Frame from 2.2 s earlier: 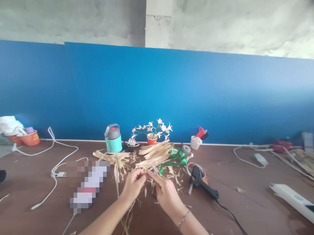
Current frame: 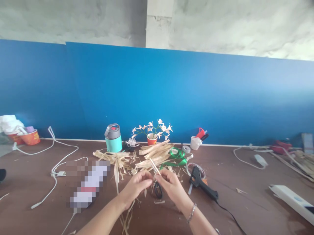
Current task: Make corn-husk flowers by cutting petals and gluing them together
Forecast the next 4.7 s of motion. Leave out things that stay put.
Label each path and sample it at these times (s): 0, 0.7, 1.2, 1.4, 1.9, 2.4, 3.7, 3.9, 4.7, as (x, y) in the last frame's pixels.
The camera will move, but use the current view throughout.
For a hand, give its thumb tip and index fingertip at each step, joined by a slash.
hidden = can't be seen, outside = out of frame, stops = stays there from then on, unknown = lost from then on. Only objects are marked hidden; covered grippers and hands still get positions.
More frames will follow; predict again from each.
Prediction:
thin wooden stick: (164, 181) (163, 183) (163, 184) (163, 184) (162, 184) (168, 185) (167, 183) (169, 186) (168, 199)
small corn-husk petal: (153, 180) (135, 173) hidden hidden hidden hidden hidden hidden hidden
small corn-husk petal: hidden hidden hidden (142, 179) (145, 169) (147, 171) stops
left hand: (152, 181)/(153, 182) (133, 176)/(133, 179) (140, 180)/(143, 184) (140, 178)/(143, 182) (148, 176)/(150, 176) (147, 172)/(149, 175) (146, 173)/(145, 178) stops
right hand: (155, 175)/(156, 181) (158, 177)/(156, 180) (158, 179)/(156, 182) (157, 179)/(156, 182) (154, 178)/(148, 172) (161, 184)/(148, 171) (160, 176)/(157, 165) (161, 184)/(150, 166) (158, 178)/(157, 175)

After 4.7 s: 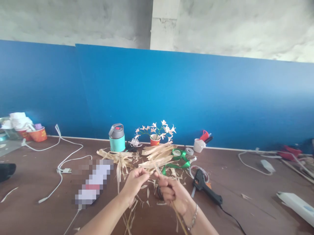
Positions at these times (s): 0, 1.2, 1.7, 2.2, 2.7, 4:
thin wooden stick: (171, 201) (175, 198) (170, 196) (171, 195) (168, 191) (169, 190)
small corn-husk petal: hidden hidden (154, 179) (155, 181) (152, 174) (151, 172)
left hand: (150, 175)/(147, 179) (141, 189)/(145, 191) (154, 181)/(152, 179) (155, 184)/(154, 188) (152, 177)/(153, 182) (151, 174)/(148, 182)
right hand: (162, 179)/(160, 176) (165, 174)/(161, 174) (156, 179)/(159, 187) (158, 178)/(160, 185) (160, 179)/(153, 171) (163, 175)/(160, 165)

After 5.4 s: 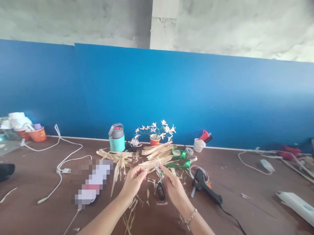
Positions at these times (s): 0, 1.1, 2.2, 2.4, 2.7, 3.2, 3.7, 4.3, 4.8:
thin wooden stick: (170, 186) (169, 186) (170, 185) (170, 186) (170, 186) (170, 186) (166, 183) (167, 183) (163, 188)
small corn-husk petal: (148, 194) (148, 194) hidden hidden hidden (147, 197) (145, 177) (149, 174) (149, 172)
left hand: (147, 170)/(144, 179) (147, 174)/(144, 181) (147, 193)/(150, 194) (147, 193)/(148, 195) (147, 194)/(148, 193) (146, 196)/(147, 194) (151, 178)/(148, 181) (150, 178)/(152, 178) (151, 173)/(153, 177)
right hand: (164, 176)/(159, 164) (169, 185)/(157, 166) (169, 180)/(159, 165) (168, 180)/(159, 165) (168, 180)/(158, 165) (167, 180)/(158, 166) (159, 178)/(158, 168) (163, 181)/(158, 182) (157, 179)/(151, 169)

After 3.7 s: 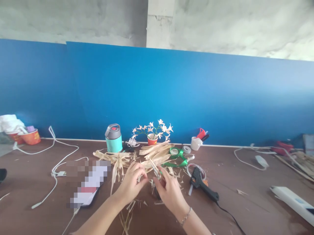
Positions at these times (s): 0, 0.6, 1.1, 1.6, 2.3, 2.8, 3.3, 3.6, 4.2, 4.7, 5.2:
thin wooden stick: (164, 182) (165, 183) (160, 187) (166, 185) (163, 188) (166, 189) (162, 193) (162, 193) (161, 193) (168, 185) (162, 188)
small corn-husk petal: (143, 178) (147, 174) (146, 172) (150, 174) (146, 171) (145, 171) (144, 171) (144, 172) (144, 172) (145, 170) (146, 170)
left hand: (149, 178)/(146, 182) (147, 178)/(150, 178) (148, 174)/(150, 177) (150, 176)/(147, 184) (147, 173)/(148, 178) (145, 174)/(145, 180) (146, 174)/(143, 180) (145, 175)/(144, 181) (145, 176)/(143, 182) (144, 173)/(143, 180) (146, 173)/(147, 178)
right hand: (157, 178)/(156, 167) (161, 181)/(156, 182) (154, 179)/(149, 169) (164, 180)/(155, 165) (156, 181)/(148, 171) (160, 190)/(147, 171) (159, 195)/(146, 173) (159, 193)/(146, 173) (161, 195)/(147, 172) (166, 186)/(158, 165) (156, 179)/(152, 167)

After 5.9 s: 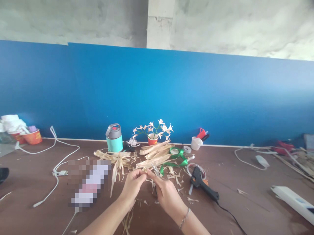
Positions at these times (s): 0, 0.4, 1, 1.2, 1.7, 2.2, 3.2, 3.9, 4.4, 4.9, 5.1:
small corn-husk petal: (146, 172) (133, 165) hidden hidden hidden hidden hidden hidden hidden hidden hidden
left hand: (146, 176)/(145, 181) (132, 166)/(131, 171) (130, 175)/(133, 178) (126, 178)/(134, 182) (133, 172)/(134, 174) (129, 168)/(130, 172) (134, 177)/(143, 179) (132, 177)/(144, 177) (133, 175)/(137, 177) (136, 170)/(136, 172) (136, 168)/(135, 170)
right hand: (159, 187)/(148, 170) (166, 178)/(159, 161) (165, 179)/(157, 164) (165, 178)/(156, 165) (164, 178)/(156, 165) (165, 178)/(156, 166) (163, 185)/(163, 169) stops

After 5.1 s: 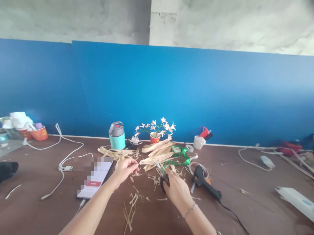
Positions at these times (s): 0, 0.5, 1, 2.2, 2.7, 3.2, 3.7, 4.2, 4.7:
thin wooden stick: hidden (189, 199) (172, 196) (173, 194) (176, 193) stops
left hand: (139, 165)/(137, 167) (142, 171)/(141, 172) (138, 166)/(136, 168) (128, 160)/(125, 162) (125, 154)/(128, 153) (126, 174)/(131, 175) (126, 165)/(128, 167) (137, 172)/(139, 176) (143, 177)/(145, 182)
right hand: (167, 182)/(167, 169) (165, 178)/(162, 167) (158, 196)/(148, 182) (161, 191)/(149, 182) (161, 186)/(155, 187) (163, 182)/(157, 184) (161, 185)/(157, 188) (163, 182)/(158, 184) (163, 181)/(158, 182)

